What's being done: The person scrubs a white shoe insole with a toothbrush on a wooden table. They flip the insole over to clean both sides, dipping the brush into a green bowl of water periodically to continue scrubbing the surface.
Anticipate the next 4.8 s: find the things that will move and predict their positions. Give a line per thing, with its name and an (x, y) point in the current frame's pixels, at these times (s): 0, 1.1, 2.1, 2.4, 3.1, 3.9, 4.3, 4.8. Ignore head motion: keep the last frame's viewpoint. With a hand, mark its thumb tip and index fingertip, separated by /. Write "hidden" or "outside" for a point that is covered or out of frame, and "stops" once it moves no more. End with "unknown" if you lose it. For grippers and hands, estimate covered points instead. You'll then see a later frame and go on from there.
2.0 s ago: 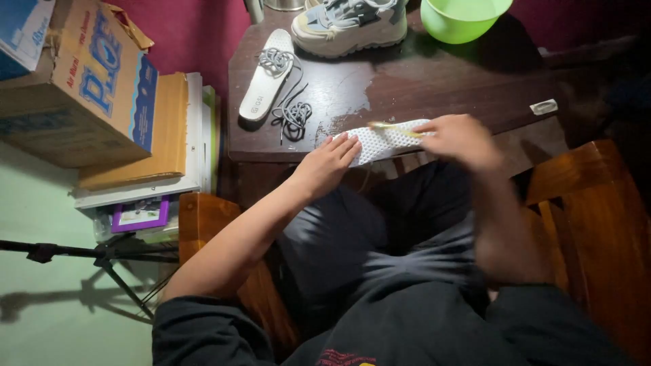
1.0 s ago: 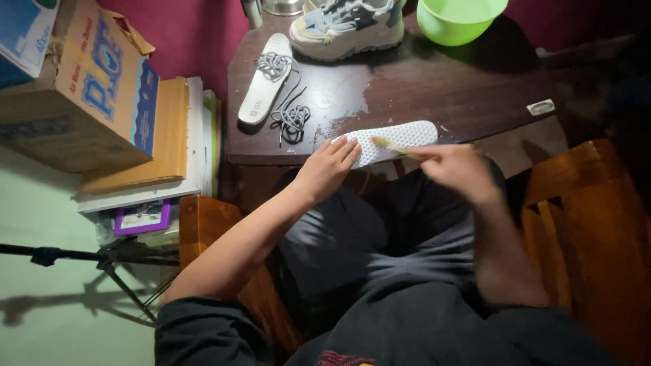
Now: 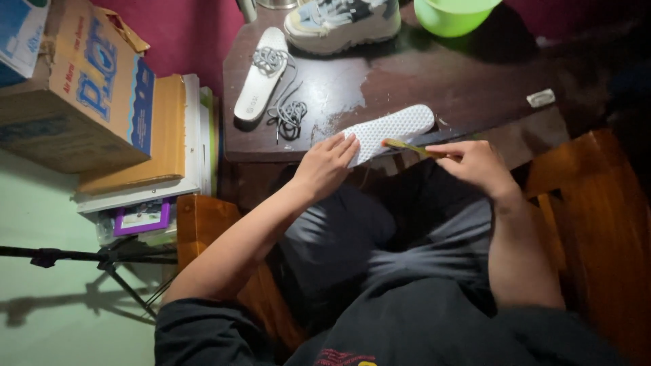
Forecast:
white shoe insole: (380, 134) (378, 134) (375, 130) (373, 132) (358, 140) stops
yellow toothbrush: (418, 149) (415, 147) (442, 125) (436, 126) (431, 144) (423, 142) (423, 151) (419, 125)
left hand: (350, 169)/(358, 142) (346, 169)/(357, 142) (346, 169)/(356, 142) (351, 169)/(353, 141) (352, 166)/(357, 155) (343, 168)/(359, 151) stops
right hand: (441, 165)/(430, 150) (435, 163)/(424, 148) (461, 144)/(455, 130) (453, 148)/(446, 134) (452, 160)/(443, 146) (440, 159)/(430, 143) (439, 169)/(433, 153) (434, 140)/(427, 127)

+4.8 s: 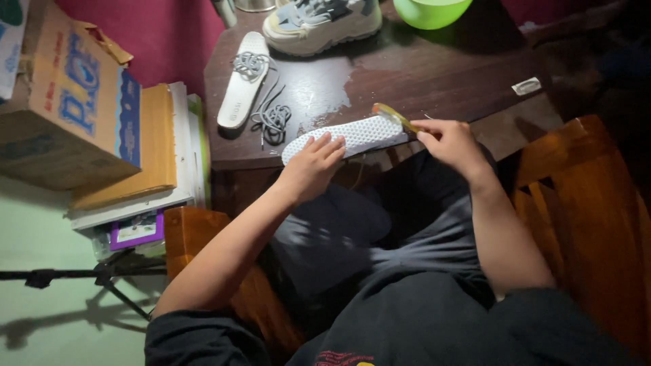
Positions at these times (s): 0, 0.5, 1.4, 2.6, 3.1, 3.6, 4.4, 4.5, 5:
white shoe insole: (344, 138) (344, 139) (348, 137) (344, 138) (348, 138) (347, 137) (368, 121) stops
yellow toothbrush: (403, 121) (376, 117) (410, 145) (366, 120) (431, 122) (405, 145) (396, 135) (417, 124) (378, 155)
right hand: (419, 136)/(412, 122) (391, 122)/(380, 114) (419, 161)/(416, 150) (382, 121)/(374, 116) (450, 131)/(444, 121) (416, 163)/(412, 150) (407, 153)/(404, 141) (427, 142)/(425, 130) (389, 168)/(385, 155)

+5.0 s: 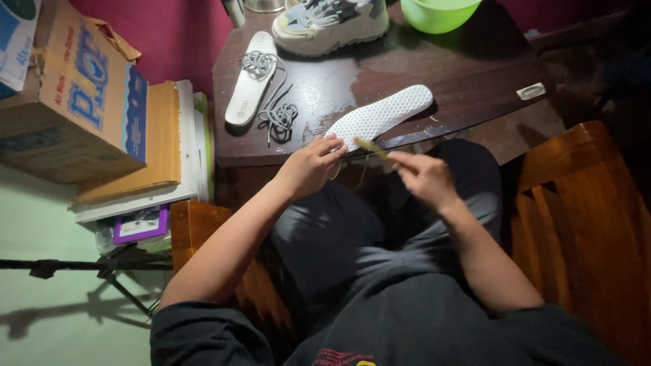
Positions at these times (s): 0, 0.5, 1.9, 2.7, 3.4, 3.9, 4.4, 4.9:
yellow toothbrush: (382, 155) (400, 136) (371, 117) (372, 131) (370, 141) (359, 143) (383, 133) (377, 139)
left hand: (333, 166)/(348, 149) (334, 167)/(348, 147) (331, 168)/(348, 148) (340, 163)/(347, 150) (337, 167)/(345, 145) (333, 164)/(340, 147) (330, 168)/(335, 151) (324, 174)/(334, 150)
right hand: (393, 168)/(389, 154) (412, 150)/(408, 140) (385, 126)/(378, 124) (388, 142)/(377, 130) (388, 150)/(376, 138) (377, 156)/(365, 142) (397, 143)/(391, 131) (400, 146)/(386, 135)

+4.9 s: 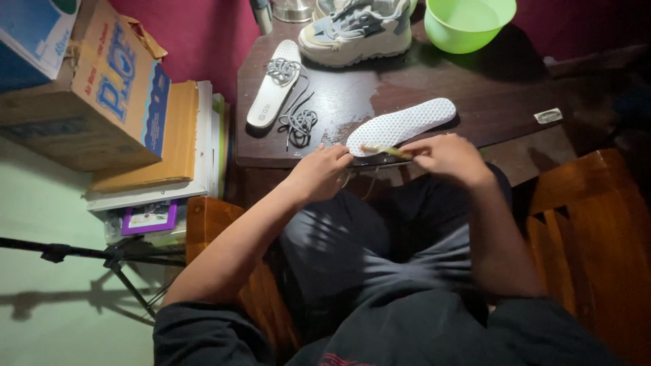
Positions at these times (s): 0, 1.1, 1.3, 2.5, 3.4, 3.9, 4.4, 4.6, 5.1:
white shoe insole: (400, 125) (401, 123) (402, 124) (399, 134) (396, 135) (394, 137) (394, 136) (395, 137) (398, 143)
yellow toothbrush: (396, 153) (392, 129) (406, 129) (392, 152) (418, 136) (435, 133) (428, 135) (446, 125) (456, 148)
left hand: (340, 182)/(352, 160) (341, 180)/(358, 152) (341, 180)/(358, 153) (342, 188)/(366, 155) stops
right hand: (418, 161)/(405, 149) (403, 137)/(395, 128) (421, 133)/(415, 126) (412, 171)/(400, 152) (431, 150)/(426, 139) (453, 144)/(446, 132) (444, 150)/(438, 137) (460, 139)/(454, 126) (477, 162)/(466, 152)

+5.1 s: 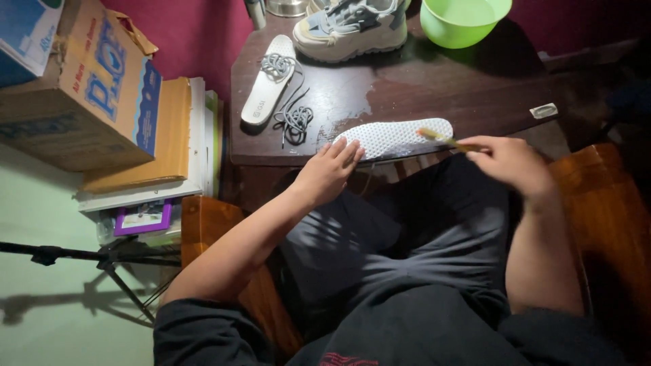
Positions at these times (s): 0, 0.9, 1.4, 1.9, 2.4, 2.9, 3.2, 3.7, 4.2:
white shoe insole: (393, 138) (383, 132) (378, 131) (386, 137) (390, 134) stops
yellow toothbrush: (451, 142) (448, 109) (402, 145) (418, 142) (406, 152) (487, 24) (478, 17) (496, 13) (421, 130)
left hand: (346, 177)/(363, 150) (335, 145)/(339, 134) (353, 163)/(349, 142) (345, 165)/(353, 152) (342, 171)/(356, 146) (339, 167)/(355, 142) (333, 169)/(355, 145) (330, 172)/(356, 146) (333, 188)/(354, 146)
right hand: (473, 156)/(461, 147) (424, 132)/(434, 115) (417, 165)/(406, 146) (435, 156)/(421, 140) (426, 167)/(409, 152) (502, 38)/(491, 26) (494, 29)/(489, 23) (513, 24)/(505, 18) (432, 158)/(430, 144)

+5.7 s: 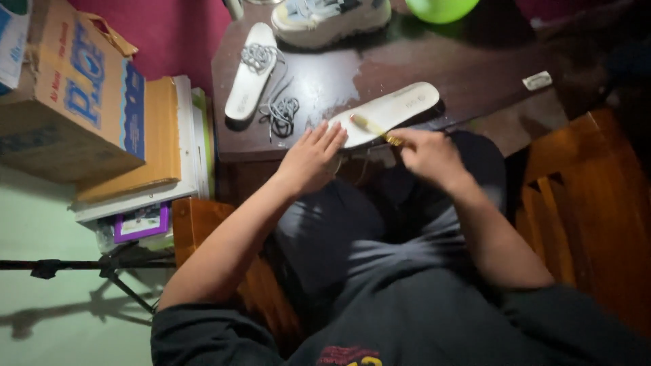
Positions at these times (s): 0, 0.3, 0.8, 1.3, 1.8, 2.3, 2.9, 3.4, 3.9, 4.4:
white shoe insole: (381, 114) (380, 117) (379, 115) (378, 117) (359, 120) (359, 120) (362, 121) (360, 123) (362, 122) (373, 114)
yellow toothbrush: (380, 132) (412, 118) (425, 103) (446, 107) (397, 122) (386, 112) (426, 105) (433, 113) (424, 126) (430, 119)
left hand: (329, 179)/(345, 132) (329, 180)/(345, 134) (330, 178)/(343, 135) (328, 179)/(343, 136) (338, 162)/(352, 138) (336, 162)/(354, 138) (343, 162)/(355, 139) (343, 163)/(355, 140) (341, 162)/(361, 137) (386, 157)/(377, 128)
right hand: (407, 150)/(392, 134) (433, 135)/(423, 123) (441, 118)/(430, 108) (466, 123)/(454, 111) (421, 140)/(410, 128) (408, 126)/(396, 115) (445, 120)/(435, 108) (457, 130)/(446, 117) (450, 145)/(437, 133) (451, 139)/(441, 125)

